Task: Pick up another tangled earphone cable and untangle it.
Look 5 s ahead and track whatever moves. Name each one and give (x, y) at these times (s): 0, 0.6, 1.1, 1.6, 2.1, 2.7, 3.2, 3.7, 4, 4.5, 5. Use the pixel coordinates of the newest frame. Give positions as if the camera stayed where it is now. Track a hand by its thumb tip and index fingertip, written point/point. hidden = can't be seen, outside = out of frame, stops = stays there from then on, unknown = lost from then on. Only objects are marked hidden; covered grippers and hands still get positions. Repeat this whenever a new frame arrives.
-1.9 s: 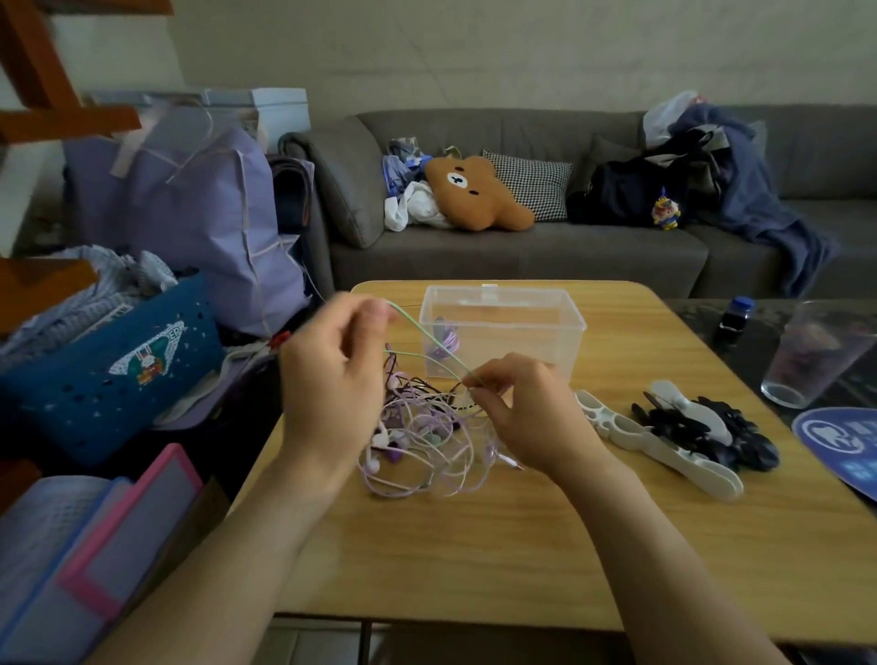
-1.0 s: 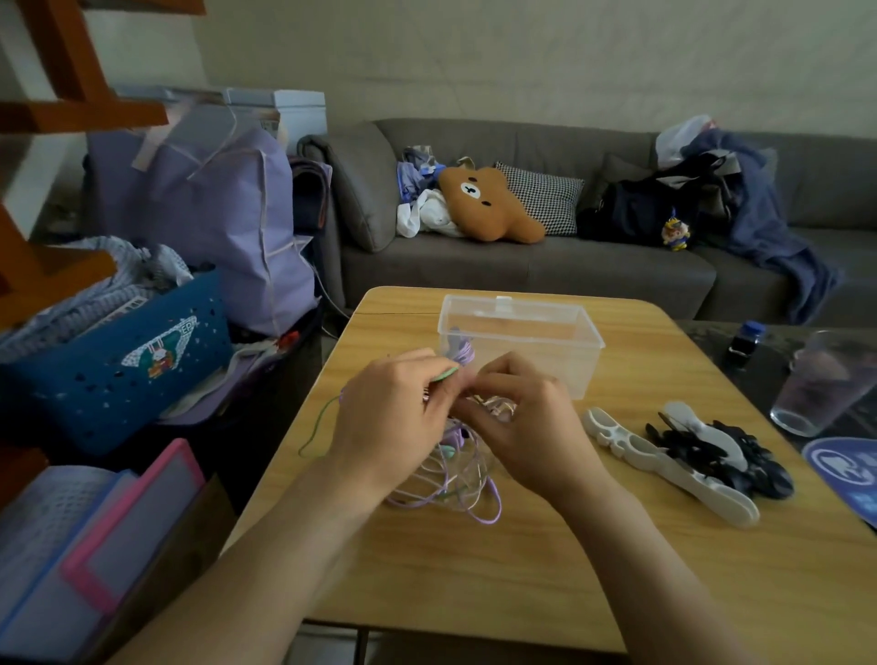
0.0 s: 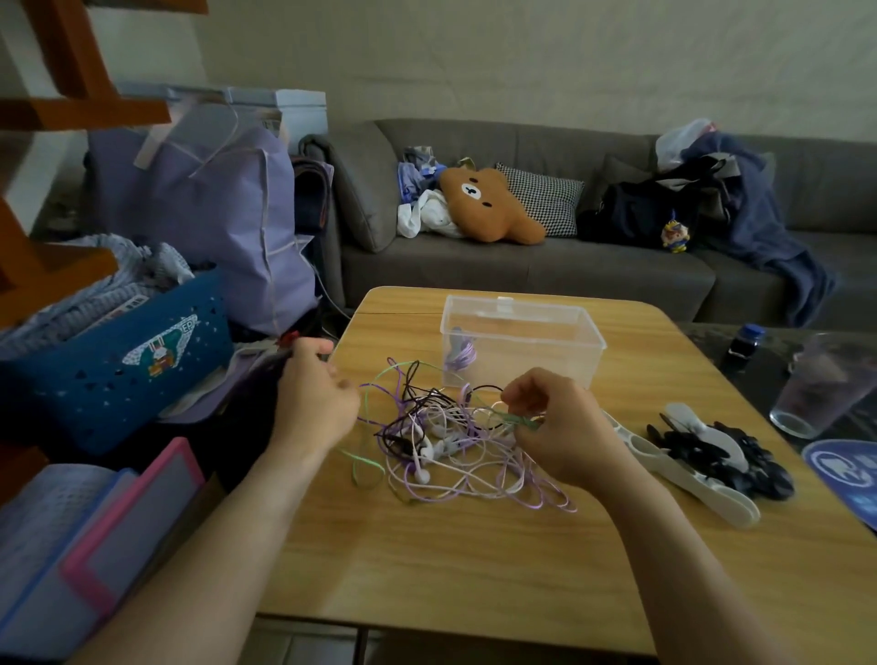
green earphone cable: (364, 418) (453, 339) (399, 345) (454, 372) (388, 336) (353, 435) (327, 418) (436, 360) (399, 339) (360, 346) (400, 330)
tangle of purple, white and black earphones: (449, 441) (449, 441) (449, 441) (449, 441) (451, 447) (460, 446) (468, 452) (444, 456) (440, 434) (435, 424) (430, 436)
left hand: (345, 380)/(333, 350) (378, 349)/(374, 360) (340, 361)/(333, 321) (486, 372)/(485, 363) (336, 290)/(358, 310) (347, 385)/(359, 383) (450, 401)/(454, 384) (440, 368)/(444, 353) (387, 333)/(391, 320) (302, 330)/(311, 328) (380, 322)/(384, 323)
right hand: (521, 429)/(501, 404) (520, 395)/(508, 386) (512, 403)/(507, 397) (475, 387)/(471, 374) (484, 416)/(475, 413) (542, 406)/(509, 403) (508, 395)/(498, 385) (459, 398)/(458, 380) (487, 385)/(482, 374) (547, 394)/(529, 386) (453, 387)/(454, 356)

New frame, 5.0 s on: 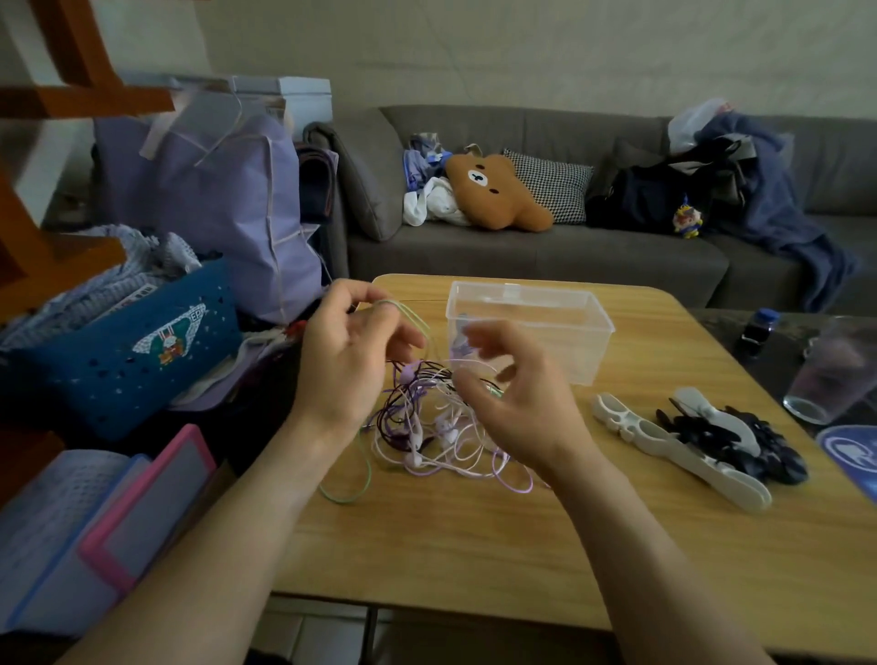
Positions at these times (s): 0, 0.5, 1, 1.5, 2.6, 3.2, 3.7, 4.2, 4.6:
green earphone cable: (404, 313) (410, 329) (438, 324) (422, 328) (464, 349) (486, 342) (490, 381) (484, 377) (472, 362)
tangle of purple, white and black earphones: (436, 418) (453, 421) (443, 427) (454, 427) (477, 434) (478, 421) (473, 424) (473, 427) (456, 432)
left hand: (384, 305)/(388, 306) (372, 305)/(385, 317) (408, 304)/(422, 324) (455, 338)/(450, 329) (483, 375)/(476, 365) (465, 360)/(469, 341) (454, 365)/(469, 326) (462, 372)/(475, 356) (455, 365)/(462, 353)
right hand: (459, 370)/(460, 339) (525, 308)/(519, 324) (459, 361)/(462, 373) (468, 347)/(459, 358) (494, 319)/(486, 328) (515, 321)/(505, 339) (482, 353)/(477, 348) (485, 370)/(483, 386) (467, 376)/(459, 374)

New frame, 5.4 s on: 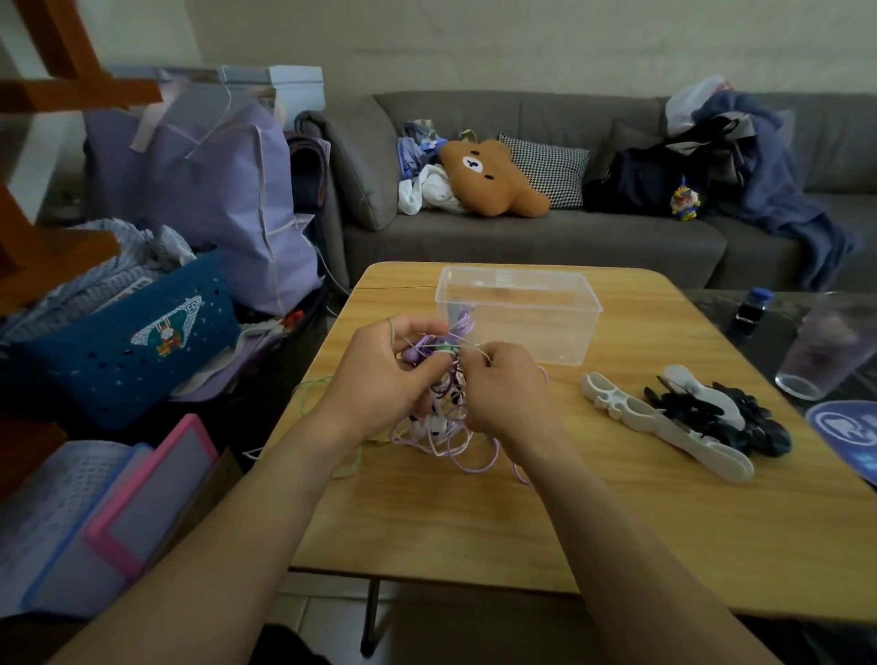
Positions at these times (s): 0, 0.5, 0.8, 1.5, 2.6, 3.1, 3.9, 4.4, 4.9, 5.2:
green earphone cable: (449, 348) (440, 339) (448, 355) (483, 333) (518, 433) (567, 338) (601, 429) (558, 462) (592, 442) (585, 440)
tangle of purple, white and black earphones: (441, 409) (432, 403) (434, 402) (429, 394) (469, 411) (471, 398) (480, 397) (485, 402) (416, 397) (416, 397)
left hand: (446, 355)/(445, 328) (440, 339)/(431, 328) (441, 338)/(434, 341) (424, 363)/(397, 372) (471, 371)/(471, 403) (470, 365)/(462, 409) (463, 373)/(452, 416) (466, 356)/(476, 390) (493, 365)/(488, 405) (456, 370)/(447, 388)
right hand: (467, 353)/(467, 380) (453, 336)/(455, 333) (474, 350)/(469, 342) (573, 296)/(592, 294) (501, 331)/(495, 309) (603, 313)/(609, 328) (647, 303)/(624, 320) (544, 331)/(570, 282) (617, 297)/(595, 329) (629, 308)/(611, 336)

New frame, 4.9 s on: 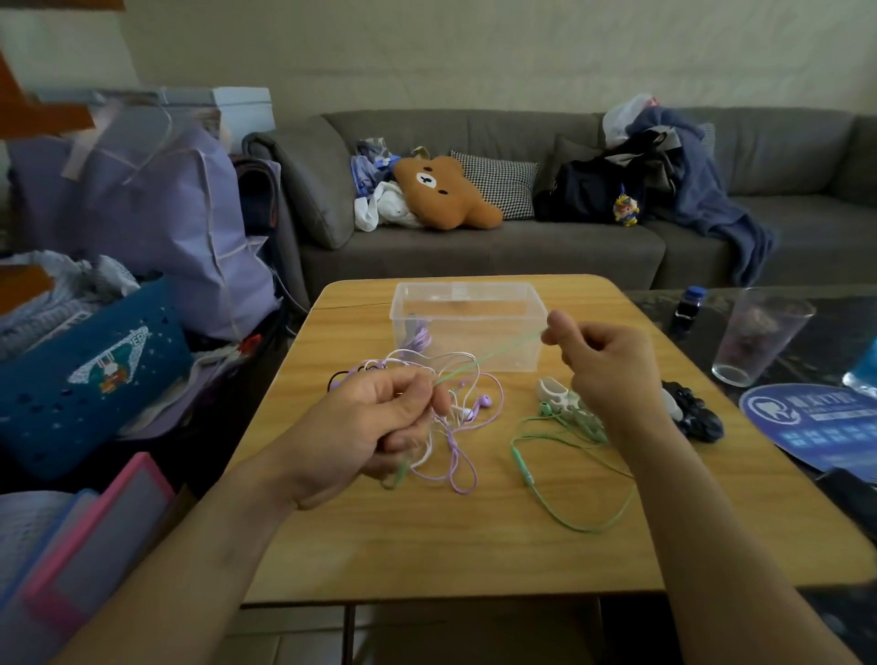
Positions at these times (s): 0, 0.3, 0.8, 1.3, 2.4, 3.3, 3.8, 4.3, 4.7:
green earphone cable: (541, 446) (534, 444) (506, 434) (395, 453) (457, 446) (453, 421) (368, 357) (432, 373) (364, 363)
left hand: (442, 380)/(440, 419) (404, 388)/(397, 407) (268, 294)/(292, 308) (312, 329)/(308, 312) (343, 352)/(363, 330) (413, 414)/(448, 422) (338, 331)/(367, 320) (408, 381)/(396, 419) (352, 338)/(375, 341)
right hand: (556, 306)/(539, 337) (569, 315)/(556, 342) (488, 373)/(508, 397) (411, 476)/(436, 486) (447, 383)/(436, 405) (434, 378)/(437, 373) (397, 422)/(402, 445) (438, 353)/(450, 361) (397, 394)/(403, 427)

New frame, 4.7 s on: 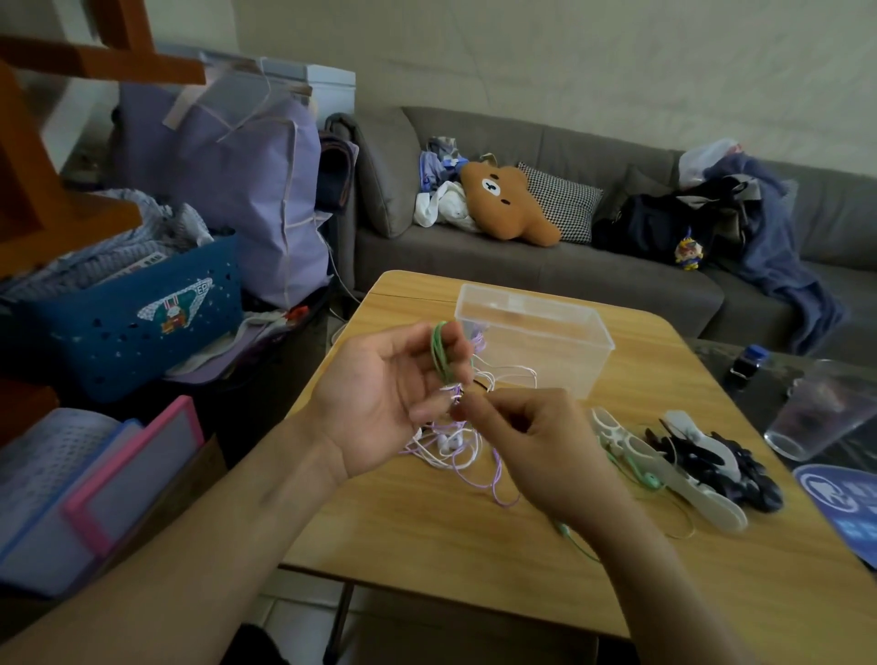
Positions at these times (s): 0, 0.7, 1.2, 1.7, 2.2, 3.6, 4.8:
green earphone cable: (443, 357) (515, 392) (446, 368) (435, 368) (445, 373) (409, 316) (406, 345)
left hand: (438, 330)/(462, 338) (488, 403)/(480, 426) (439, 325)/(437, 360) (446, 351)/(460, 364) (438, 349)/(439, 371) (434, 321)/(443, 313) (408, 300)/(391, 347)
right hand: (469, 393)/(465, 427) (492, 393)/(517, 395) (486, 385)/(486, 423) (463, 398)/(456, 440) (485, 390)/(474, 435) (444, 410)/(435, 451) (428, 409)/(441, 474)

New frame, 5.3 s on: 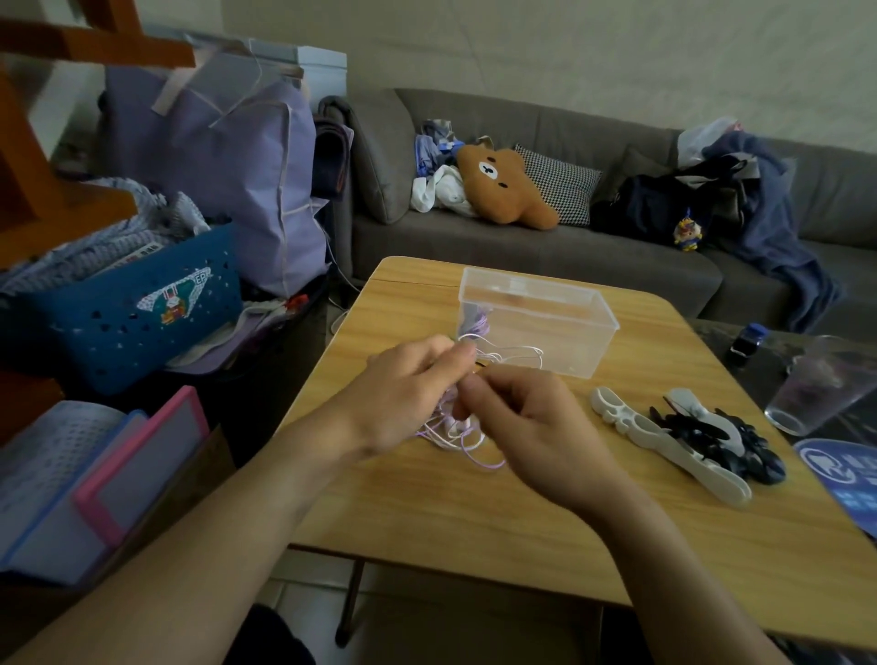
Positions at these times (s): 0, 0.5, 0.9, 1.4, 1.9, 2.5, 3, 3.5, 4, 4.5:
green earphone cable: (444, 340) (473, 353) (440, 308) (467, 383) (461, 365) (442, 345) (455, 340) (465, 351) (444, 336) (470, 349)
left hand: (483, 349)/(470, 390) (455, 301)/(448, 359) (463, 335)/(475, 305) (500, 395)/(507, 396) (486, 367)/(448, 389) (468, 342)/(439, 364) (480, 324)/(456, 358) (491, 338)/(462, 370) (446, 311)/(424, 347) (476, 327)/(455, 357)
right hand: (465, 378)/(458, 421) (498, 370)/(487, 408) (453, 386)/(441, 410) (489, 371)/(497, 367) (503, 405)/(499, 356) (505, 394)/(512, 357) (464, 409)/(485, 385) (450, 442)/(518, 417) (491, 370)/(491, 364) (469, 408)/(472, 393)

